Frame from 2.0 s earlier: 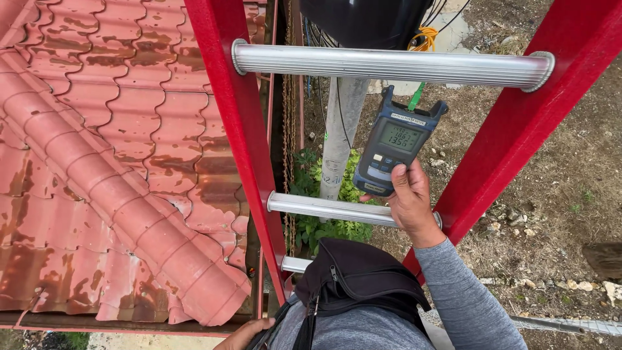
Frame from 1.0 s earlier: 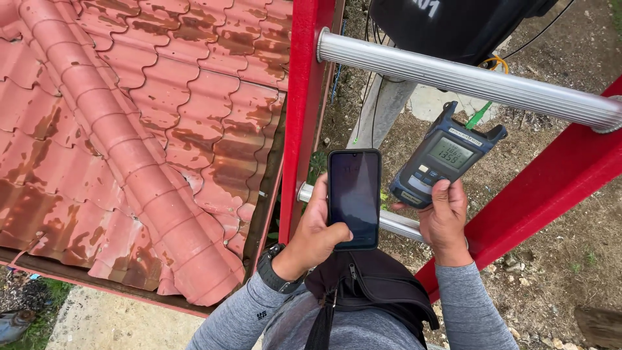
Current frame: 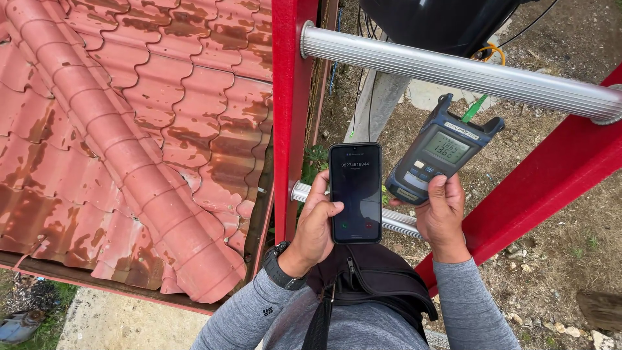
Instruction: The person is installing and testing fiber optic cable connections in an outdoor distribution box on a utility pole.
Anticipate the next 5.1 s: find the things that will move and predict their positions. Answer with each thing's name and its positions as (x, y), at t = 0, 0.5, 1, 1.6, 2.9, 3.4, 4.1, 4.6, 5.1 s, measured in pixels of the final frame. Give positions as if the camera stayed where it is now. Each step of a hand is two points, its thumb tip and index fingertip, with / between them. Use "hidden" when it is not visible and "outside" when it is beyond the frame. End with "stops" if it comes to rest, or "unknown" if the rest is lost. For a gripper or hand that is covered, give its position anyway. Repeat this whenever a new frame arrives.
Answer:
black smartphone: (356, 193) (359, 181) (364, 186) (361, 186) (358, 185) (361, 186) (359, 184) (352, 195) (356, 196)
left hand: (339, 206)/(345, 170) (358, 232)/(350, 160) (353, 232)/(358, 171) (355, 229)/(357, 169) (348, 217)/(352, 167) (366, 231)/(362, 176) (361, 231)/(359, 170) (325, 185)/(344, 171) (339, 209)/(348, 173)

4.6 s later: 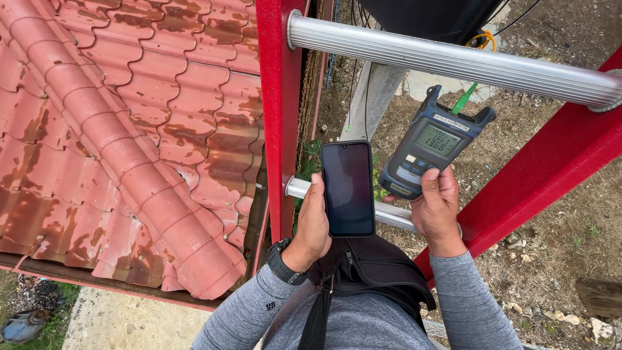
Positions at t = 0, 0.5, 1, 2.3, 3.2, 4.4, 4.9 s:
black smartphone: (348, 189) (352, 190) (353, 190) (350, 187) (363, 185) (358, 192) (357, 191)
left hand: (321, 179)/(340, 165) (335, 203)/(343, 167) (343, 194)/(348, 170) (364, 212)/(344, 166) (354, 223)/(358, 164) (370, 211)/(363, 178) (337, 202)/(354, 177)

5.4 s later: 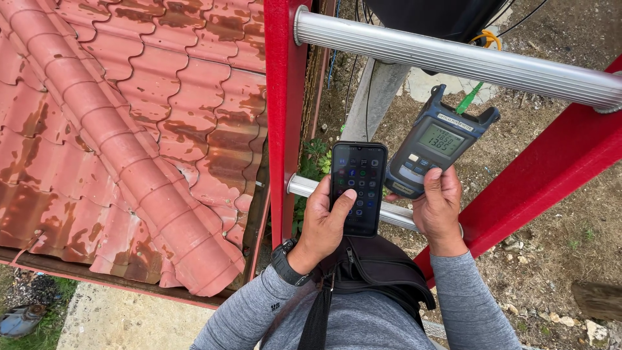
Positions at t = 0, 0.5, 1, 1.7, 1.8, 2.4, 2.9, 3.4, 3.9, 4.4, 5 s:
blue-gray optical power meter: (437, 145) (435, 142) (457, 126) (458, 127) (458, 127) (459, 127) (456, 127) stops
black smartphone: (357, 189) (370, 185) (424, 195) (432, 194) stops
left hand: (352, 192)/(357, 180) (346, 193)/(371, 163) (406, 221)/(418, 179) (408, 225)/(425, 181) (407, 226)/(425, 179) (406, 227)/(425, 179) (406, 224)/(424, 176) (406, 223)/(424, 177) (410, 220)/(424, 176) stops
right hand: (435, 169)/(421, 152) (436, 166)/(423, 148) (458, 143)/(455, 121) (457, 145)/(451, 123) (459, 144)/(452, 121) (456, 145)/(451, 120) (453, 145)/(450, 122) (453, 144)/(451, 122) (452, 149)/(451, 122) (450, 158)/(454, 129) (448, 161)/(448, 134)

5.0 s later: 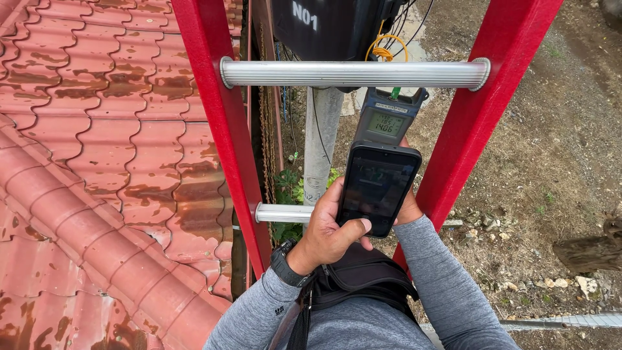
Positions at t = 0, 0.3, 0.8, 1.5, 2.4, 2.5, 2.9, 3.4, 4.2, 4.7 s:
blue-gray optical power meter: (384, 129) (391, 128) (378, 97) (393, 90) (396, 89) (396, 89) (395, 91) (395, 91) (399, 94) (400, 90)
black smartphone: (377, 190) (372, 183) (305, 111) (332, 99) (329, 113) (329, 114) (329, 115) (328, 114) (329, 115) (310, 231)
left hand: (363, 222)/(368, 179) (359, 217)/(362, 169) (305, 154)/(304, 99) (327, 145)/(325, 75) (320, 159)/(321, 96) (320, 159)/(321, 98) (318, 157)/(321, 101) (317, 159)/(320, 98) (318, 162)/(316, 93) (295, 256)/(318, 207)
right hand: (386, 159)/(383, 136) (386, 160)/(379, 148) (381, 115)/(366, 98) (370, 119)/(365, 122) (378, 113)/(375, 112) (377, 114)/(376, 111) (377, 114)/(374, 114) (376, 114)/(374, 114) (370, 118)/(375, 113) (384, 106)/(376, 99)

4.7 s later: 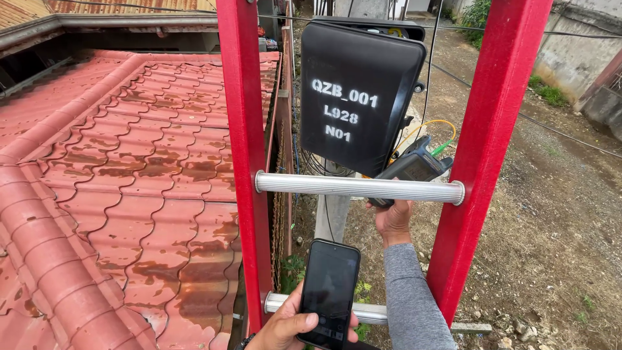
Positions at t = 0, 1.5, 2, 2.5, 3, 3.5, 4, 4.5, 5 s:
blue-gray optical power meter: (408, 172) (401, 195) (359, 249) (376, 270) (404, 253) (397, 261) (403, 263) stops
black smartphone: (328, 294) (312, 267) (307, 261) (299, 254) (350, 194) (333, 177) (326, 162) stops
black distribution box lid with white lettering: (354, 99) (354, 99) (354, 99) (354, 99) (333, 100) (284, 110) (287, 92) stops
left hand: (314, 316)/(336, 272) (320, 272)/(317, 258) (315, 267)/(311, 253) (310, 255)/(303, 243) (365, 219)/(363, 207) (329, 188)/(332, 179) (328, 180)/(325, 155) stops
right hand: (395, 184)/(388, 178) (416, 205)/(399, 191) (352, 260)/(345, 253) (376, 267)/(362, 269) (400, 255)/(388, 248) (389, 266)/(384, 259) (394, 266)/(390, 255) stops

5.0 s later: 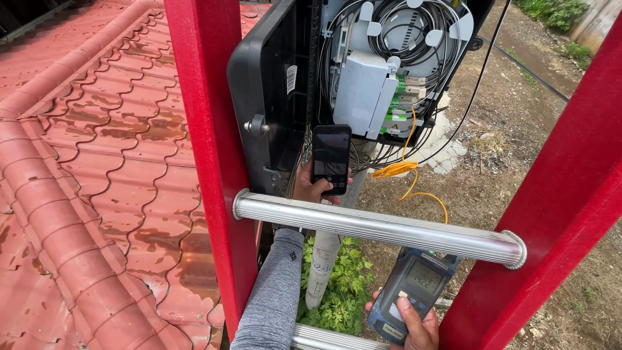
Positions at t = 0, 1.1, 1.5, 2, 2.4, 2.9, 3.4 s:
blue-gray optical power meter: (413, 294) (408, 281) (409, 281) (409, 282) (408, 283) (408, 282) (416, 287)
black smartphone: (330, 160) (331, 153) (330, 154) (331, 154) (331, 154) (338, 162) (332, 289)
left hand: (329, 182)/(332, 152) (332, 175)/(336, 149) (330, 176)/(335, 148) (330, 176)/(335, 148) (331, 175)/(335, 147) (332, 173)/(357, 168) (302, 268)/(352, 268)
right hand: (402, 299)/(398, 279) (396, 287)/(388, 276) (399, 288)/(393, 275) (400, 290)/(392, 277) (398, 290)/(392, 277) (398, 288)/(389, 276) (407, 294)/(399, 281)

